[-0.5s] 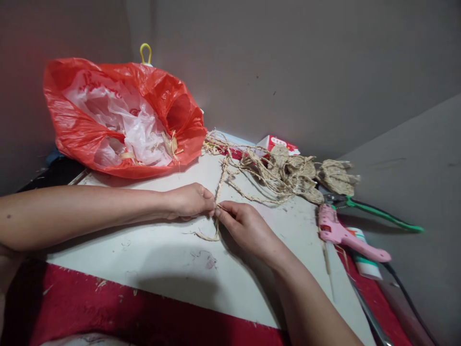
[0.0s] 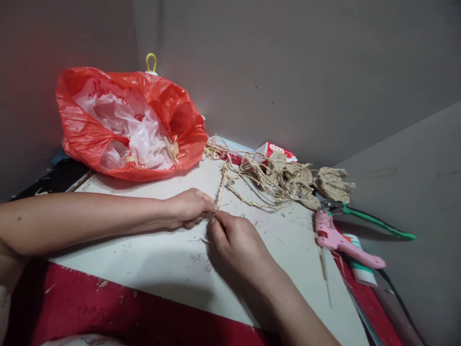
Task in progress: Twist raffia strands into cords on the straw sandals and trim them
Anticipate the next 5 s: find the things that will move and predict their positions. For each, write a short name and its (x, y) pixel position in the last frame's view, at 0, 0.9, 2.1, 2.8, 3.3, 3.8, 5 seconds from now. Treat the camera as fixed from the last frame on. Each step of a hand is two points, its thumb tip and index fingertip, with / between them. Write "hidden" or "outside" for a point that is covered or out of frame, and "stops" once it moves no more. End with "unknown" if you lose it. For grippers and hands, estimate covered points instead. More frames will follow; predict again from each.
red plastic bag of raffia: (131, 125) (131, 125) (131, 125) (131, 125) (131, 125) (140, 128) (138, 132)
left hand: (220, 212)/(208, 212) (217, 208)/(213, 214) (218, 208)/(211, 213) (188, 205)/(181, 214) (174, 154)/(178, 159) (171, 156)/(173, 162) (174, 143)/(172, 140)
right hand: (215, 221)/(210, 230) (232, 200)/(235, 217) (218, 201)/(229, 217) (216, 200)/(227, 217) stops

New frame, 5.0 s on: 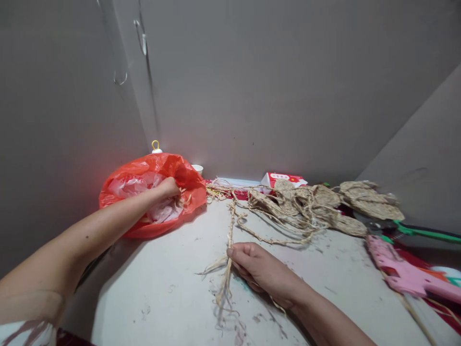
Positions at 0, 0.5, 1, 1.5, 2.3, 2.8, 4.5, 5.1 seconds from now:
left hand: (182, 196)/(181, 194) (166, 182)/(165, 183) (186, 196)/(183, 195) (187, 172)/(187, 173) (181, 190)/(175, 194) (191, 182)/(189, 182) (187, 171)/(181, 173) (166, 131)/(174, 142)

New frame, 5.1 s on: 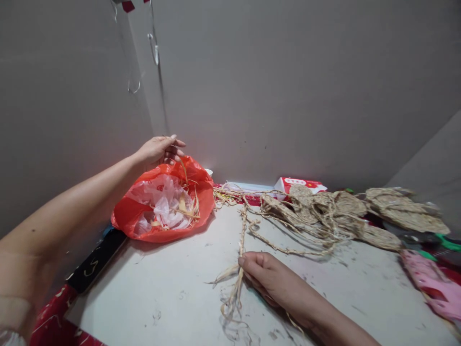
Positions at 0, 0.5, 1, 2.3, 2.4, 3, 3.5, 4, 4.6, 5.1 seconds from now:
long raffia strand: (184, 171) (198, 226) (175, 250) outside outside (222, 272) (219, 276) (215, 278) (204, 282) (182, 262)
left hand: (177, 135)/(184, 146) (201, 204)/(206, 202) (205, 219)/(191, 227) outside outside (223, 279)/(228, 285) (232, 277)/(231, 275) (233, 264)/(235, 261) (228, 264)/(236, 270) (219, 235)/(219, 237)
right hand: (236, 261)/(255, 278) (234, 259)/(255, 279) (234, 260)/(258, 281) (237, 262)/(261, 286) (238, 261)/(261, 285) (238, 259)/(259, 280) stops

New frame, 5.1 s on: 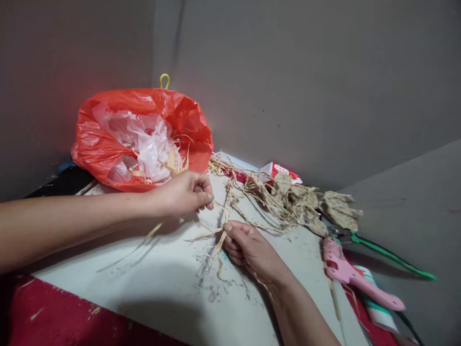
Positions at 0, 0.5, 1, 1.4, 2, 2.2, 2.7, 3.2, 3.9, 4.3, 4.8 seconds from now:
long raffia strand: (164, 220) (171, 249) (176, 248) (173, 251) (208, 263) (209, 261) (198, 264) (170, 232) (173, 245) (188, 266) (203, 273)
left hand: (213, 201)/(212, 203) (217, 234)/(222, 235) (214, 232)/(220, 229) (217, 236)/(220, 235) (224, 230)/(222, 235) (229, 233)/(222, 229) (224, 235)/(220, 232) (219, 235)/(219, 228) (218, 225)/(212, 232) (218, 228)/(213, 234) (216, 227)/(217, 236)
right hand: (222, 223)/(234, 242) (222, 223)/(234, 241) (221, 223)/(233, 243) (222, 223)/(232, 244) (222, 224)/(234, 243) (222, 224)/(233, 242) (222, 225)/(228, 244) (222, 226)/(225, 243) (220, 225)/(223, 243) (219, 227)/(218, 242) (216, 226)/(217, 244)

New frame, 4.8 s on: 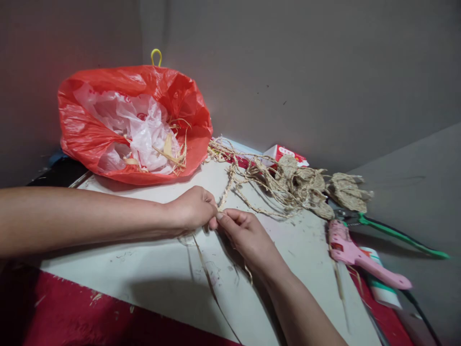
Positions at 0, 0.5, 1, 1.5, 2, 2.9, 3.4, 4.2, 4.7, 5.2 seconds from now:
braided raffia cord: (222, 203) (228, 195) (235, 196) (225, 201) (221, 205) (221, 208) (221, 209) (223, 209) (223, 205) (223, 203)
long raffia strand: (202, 259) (176, 255) (169, 263) (207, 263) (219, 258) (218, 272) (220, 273) (223, 239) (233, 273) (253, 275)
left hand: (215, 214)/(216, 222) (214, 217)/(216, 217) (222, 231)/(228, 207) (219, 208)/(218, 218) (217, 215)/(214, 229) (220, 220)/(214, 226) (219, 219)/(214, 230) (229, 221)/(220, 232) stops
right hand: (215, 213)/(216, 231) (219, 209)/(232, 225) (223, 206)/(232, 228) (218, 210)/(221, 224) (216, 215)/(217, 230) (213, 224)/(215, 234) (219, 223)/(220, 238) (203, 254)/(201, 263) (227, 206)/(225, 222) (220, 212)/(227, 234)

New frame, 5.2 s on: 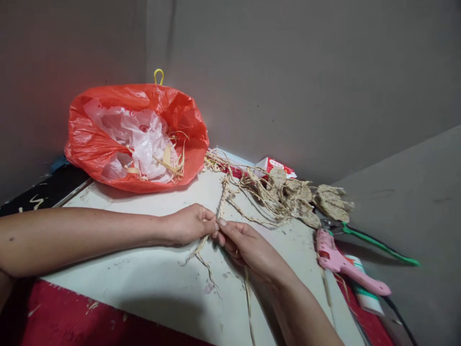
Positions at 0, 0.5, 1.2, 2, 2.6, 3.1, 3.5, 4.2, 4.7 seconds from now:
long raffia strand: (246, 281) (237, 284) (217, 296) (233, 290) (253, 297) hidden hidden hidden (168, 259)
left hand: (224, 228)/(218, 239) (212, 223)/(203, 231) (202, 251)/(206, 250) (214, 223)/(211, 233) (216, 225)/(211, 238) (218, 230)/(208, 236) (216, 228)/(206, 236) (226, 227)/(213, 233) (226, 223)/(213, 230)
right hand: (216, 220)/(223, 241) (216, 222)/(224, 240) (213, 223)/(215, 236) (214, 222)/(215, 236) (214, 230)/(209, 240) (215, 229)/(208, 238) (220, 231)/(216, 242) (199, 249)/(191, 253) (234, 208)/(235, 229)

